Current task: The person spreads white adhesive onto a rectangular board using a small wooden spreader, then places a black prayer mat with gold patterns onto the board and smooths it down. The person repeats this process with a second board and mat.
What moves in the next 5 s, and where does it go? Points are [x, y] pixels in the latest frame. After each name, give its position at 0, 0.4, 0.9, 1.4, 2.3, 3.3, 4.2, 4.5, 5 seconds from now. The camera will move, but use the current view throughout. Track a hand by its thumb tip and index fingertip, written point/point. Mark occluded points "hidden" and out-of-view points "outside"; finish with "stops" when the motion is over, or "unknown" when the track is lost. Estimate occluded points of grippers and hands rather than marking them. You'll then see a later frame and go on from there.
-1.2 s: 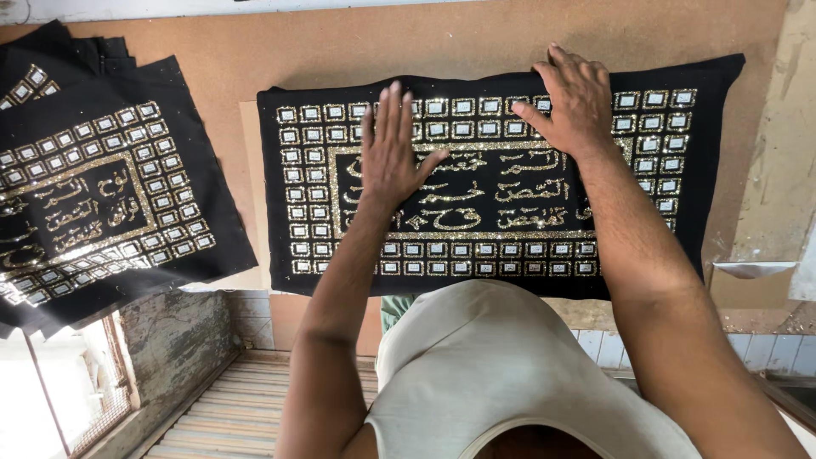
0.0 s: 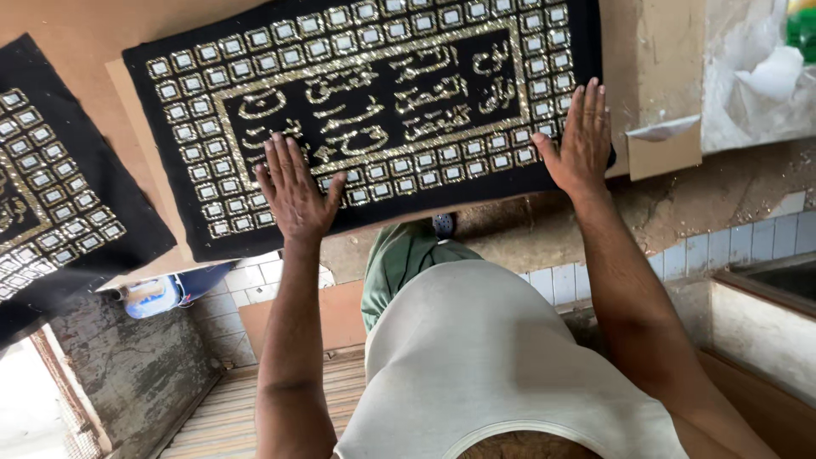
black gold-patterned prayer mat on backing board: [370, 108] [370, 108] [370, 108] [397, 130] [384, 125] outside outside stops
small wooden spreader: [664, 148] [664, 148] [664, 148] [664, 148] [664, 148] [664, 148] [664, 148] [655, 155] [643, 166]
left hand: [341, 173]/[287, 140] [350, 202]/[294, 167] [411, 233]/[382, 185] [252, 256]/[203, 227] [162, 268]/[170, 262] outside outside outside outside
right hand: [534, 136]/[581, 88] [533, 212]/[560, 147] [542, 189]/[552, 155] [549, 195]/[553, 155] [625, 168]/[624, 154] outside outside [637, 81]/[678, 79] [641, 162]/[649, 163]

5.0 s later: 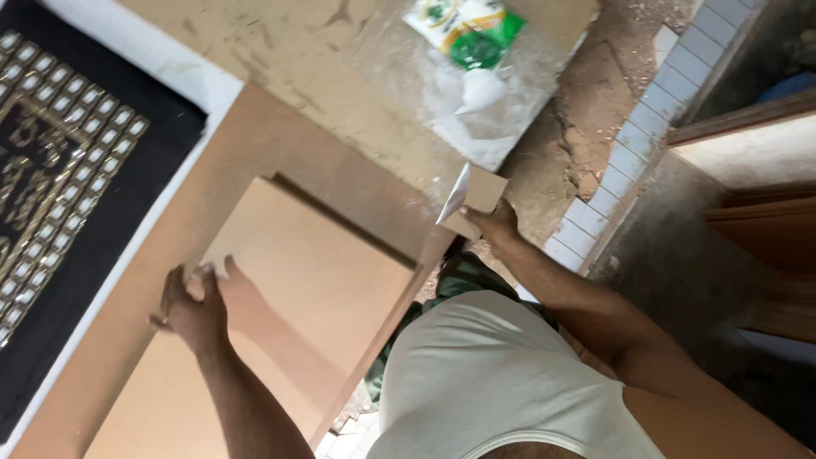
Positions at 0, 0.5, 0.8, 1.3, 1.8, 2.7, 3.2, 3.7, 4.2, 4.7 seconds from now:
small wooden spreader: [472, 200] [491, 96] [467, 106] [465, 175] [341, 354] outside outside [357, 428] [380, 287] [389, 305]
left hand: [211, 270]/[187, 271] [290, 325]/[264, 328] [296, 348]/[269, 353] [241, 413]/[217, 425] outside outside outside outside outside outside
right hand: [463, 206]/[473, 195] [514, 113]/[506, 92] [485, 115]/[475, 97] [474, 173]/[466, 170] [358, 371]/[349, 354] outside outside [364, 445]/[359, 428] [406, 307]/[394, 295] [416, 326]/[403, 313]

